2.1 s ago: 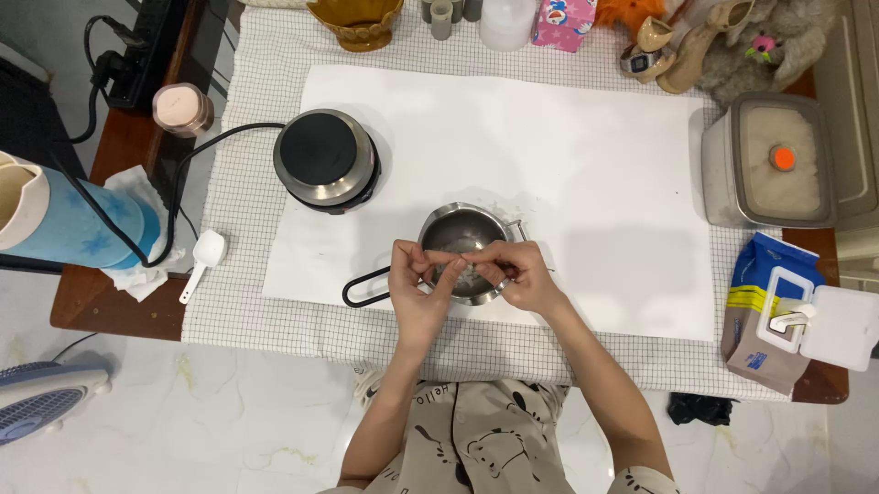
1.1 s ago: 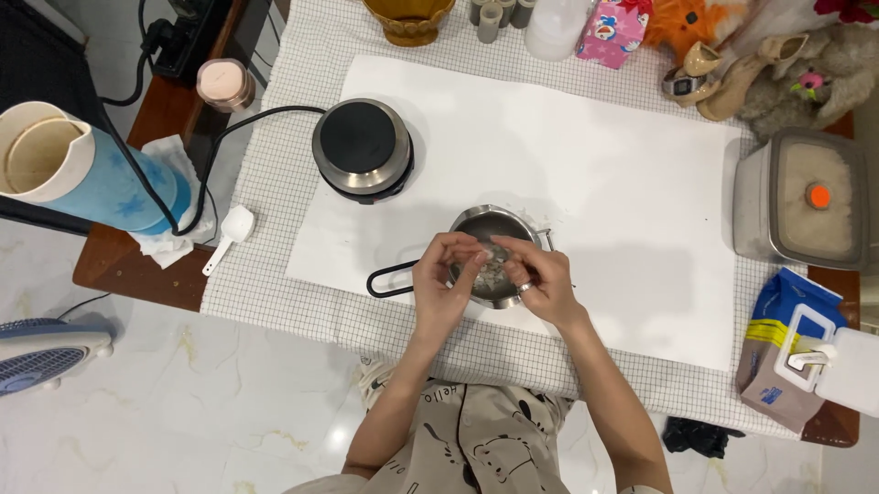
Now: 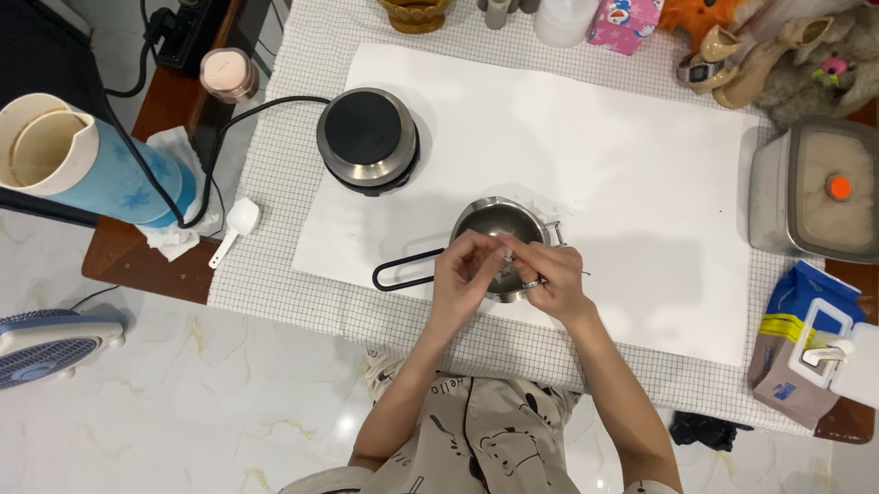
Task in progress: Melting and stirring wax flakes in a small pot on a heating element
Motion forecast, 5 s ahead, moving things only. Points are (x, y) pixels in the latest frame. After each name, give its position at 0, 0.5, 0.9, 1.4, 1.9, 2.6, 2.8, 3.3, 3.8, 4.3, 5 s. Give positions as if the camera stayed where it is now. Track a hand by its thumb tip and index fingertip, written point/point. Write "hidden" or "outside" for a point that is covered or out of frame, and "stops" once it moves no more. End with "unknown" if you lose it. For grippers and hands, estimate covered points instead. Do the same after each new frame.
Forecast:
thin metal spatula: (543, 263) (545, 265) (544, 264) (543, 264) hidden hidden hidden (548, 263) (553, 259) (553, 255) (556, 251)
left hand: (508, 250)/(505, 250) (505, 251)/(507, 265) (510, 255)/(512, 268) (503, 248)/(506, 260) (501, 248)/(505, 262) (504, 249)/(515, 265) (505, 250)/(514, 268) (510, 255)/(512, 270) (499, 250)/(499, 266) (508, 253)/(508, 257) (495, 247)/(495, 259)
right hand: (516, 258)/(502, 241) (515, 259)/(502, 250) (516, 252)/(504, 247) (522, 253)/(508, 244) (513, 255)/(501, 245) (516, 260)/(513, 259) (517, 259)/(513, 260) (519, 256)/(508, 259) (526, 249)/(510, 242) (517, 251)/(511, 250) (524, 243)/(516, 241)

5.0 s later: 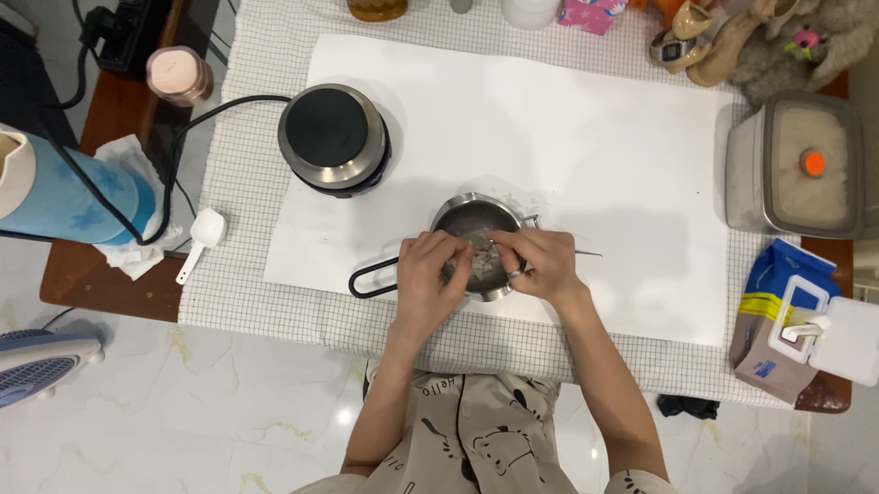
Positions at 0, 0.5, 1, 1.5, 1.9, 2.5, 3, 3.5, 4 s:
thin metal spatula: (533, 247) (532, 246) (534, 245) (550, 246) (553, 241) (530, 237) (498, 238) (526, 242) (511, 248)
left hand: (469, 248)/(470, 260) (479, 251)/(480, 253) (475, 248)/(490, 234) (453, 235)/(465, 220) (447, 240)/(454, 229) (444, 241)/(451, 233) (469, 246)/(471, 236) (453, 237)/(460, 234) (459, 241)/(459, 231)
right hand: (499, 241)/(491, 239) (505, 246)/(495, 240) (507, 243)/(499, 238) (497, 239)/(503, 240) (494, 247)/(497, 234) (477, 253)/(474, 240) (477, 242)/(473, 237) (487, 242)/(476, 225) (492, 244)/(481, 235)

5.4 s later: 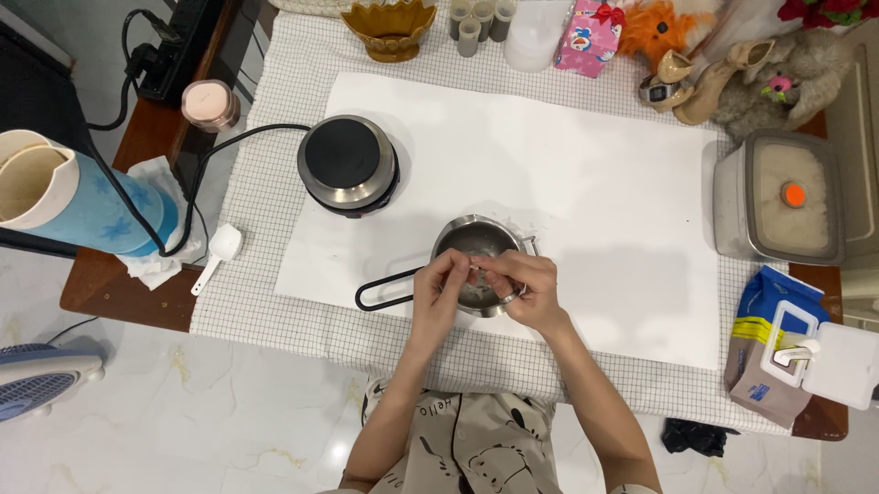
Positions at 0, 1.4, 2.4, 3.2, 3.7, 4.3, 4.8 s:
thin metal spatula: (514, 273) (508, 271) (511, 275) (518, 272) (537, 272) (550, 281) (610, 260)
left hand: (466, 256)/(477, 277) (467, 260)/(472, 275) (475, 266)/(478, 281) (477, 266)/(485, 284) (466, 269)/(472, 265) (459, 267)/(452, 273) (424, 273)/(409, 286)
right hand: (486, 268)/(474, 261) (480, 273)/(469, 261) (485, 273)/(471, 264) (492, 271)/(479, 272) (504, 255)/(489, 251) (497, 270)/(497, 270) (550, 248)/(556, 223)

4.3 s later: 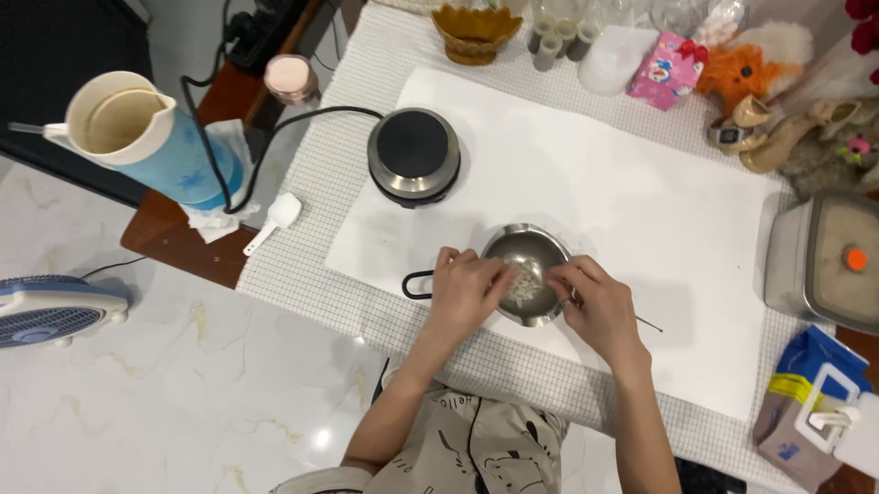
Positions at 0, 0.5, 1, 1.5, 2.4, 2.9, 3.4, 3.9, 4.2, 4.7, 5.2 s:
small steel melting pot with black handle: (526, 274) (516, 275) (457, 227) (461, 233) stops
thin metal spatula: (604, 302) (663, 292) (659, 275) (662, 289) stops
left hand: (514, 273)/(504, 278) (477, 273)/(457, 283) (407, 245)/(412, 262) (416, 249)/(412, 233) (504, 306)/(509, 306) (502, 306)/(507, 307) (504, 306)/(506, 309) (500, 308)/(504, 309) (501, 307)/(505, 308) (508, 310)/(511, 311) (501, 317)/(507, 313)
right hand: (549, 283)/(549, 283) (600, 271)/(610, 247) (652, 263)/(655, 243) (547, 273)/(566, 228) (540, 246)/(563, 228) (545, 228)/(559, 240) (540, 187)/(551, 217) (455, 215)/(482, 227) (446, 222)/(467, 236) (454, 243)/(468, 244) (579, 259)/(585, 251)

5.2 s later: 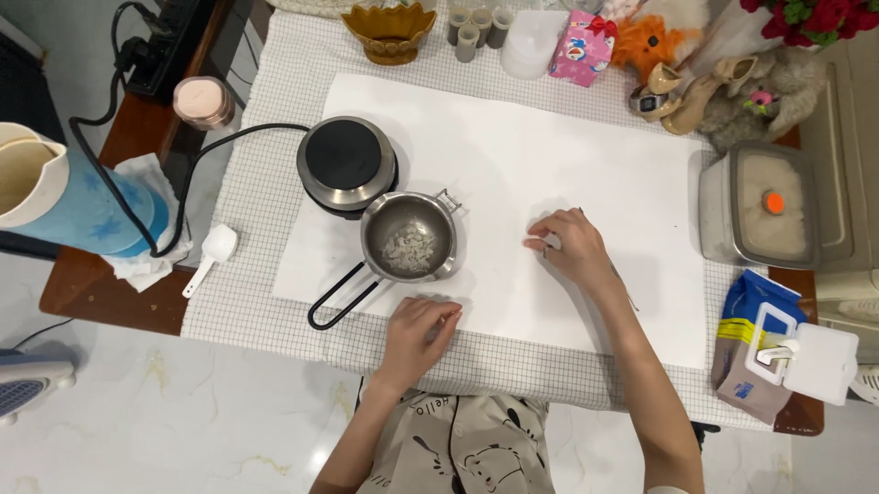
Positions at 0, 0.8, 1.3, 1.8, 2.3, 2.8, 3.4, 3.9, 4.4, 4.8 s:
small steel melting pot with black handle: (408, 237) (407, 236) (415, 236) (357, 172) (335, 139) stops
left hand: (458, 314)/(463, 310) (384, 320)/(365, 290) (380, 312)/(374, 290) (335, 276)/(318, 248) (295, 217)/(301, 203) (227, 257)/(289, 233) (484, 288)/(476, 252) (475, 253)/(471, 256) (366, 168)/(368, 168) (310, 139)/(315, 100)
right hand: (528, 243)/(532, 234) (432, 269)/(421, 230) (463, 295)/(462, 236) (483, 298)/(471, 264) (493, 299)/(506, 245) (474, 308)/(472, 254) (499, 279)/(494, 246) (491, 237)/(491, 237) (495, 263)/(496, 253) (493, 256)/(499, 259)

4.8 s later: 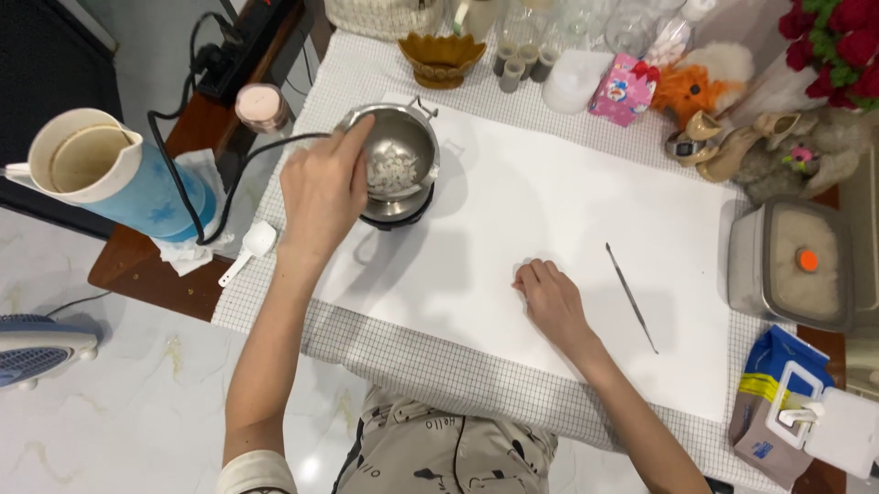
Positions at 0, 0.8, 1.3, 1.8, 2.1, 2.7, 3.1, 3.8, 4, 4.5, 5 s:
thin metal spatula: (632, 298) (632, 298) (632, 298) (632, 298) (632, 298) (632, 298) (615, 273) (579, 218) (548, 132) (432, 113) (423, 124)
left hand: (361, 154)/(371, 120) (388, 170)/(373, 123) (376, 267)/(393, 260) (349, 255)/(352, 245) (353, 259)/(360, 248) (355, 259)/(361, 248) (328, 251)/(338, 243) (343, 253)/(351, 244) (341, 255)/(350, 248) (340, 251)/(345, 242) (343, 242)/(353, 238)
right hand: (516, 282)/(521, 286) (400, 167)/(399, 160) (425, 246)/(438, 171) (418, 226)/(433, 170) (409, 235)/(441, 164) (416, 228)/(437, 165) (569, 217)/(574, 228) (566, 234)/(576, 227) (528, 124)/(542, 124) (415, 95)/(417, 109) (415, 122)/(402, 125)

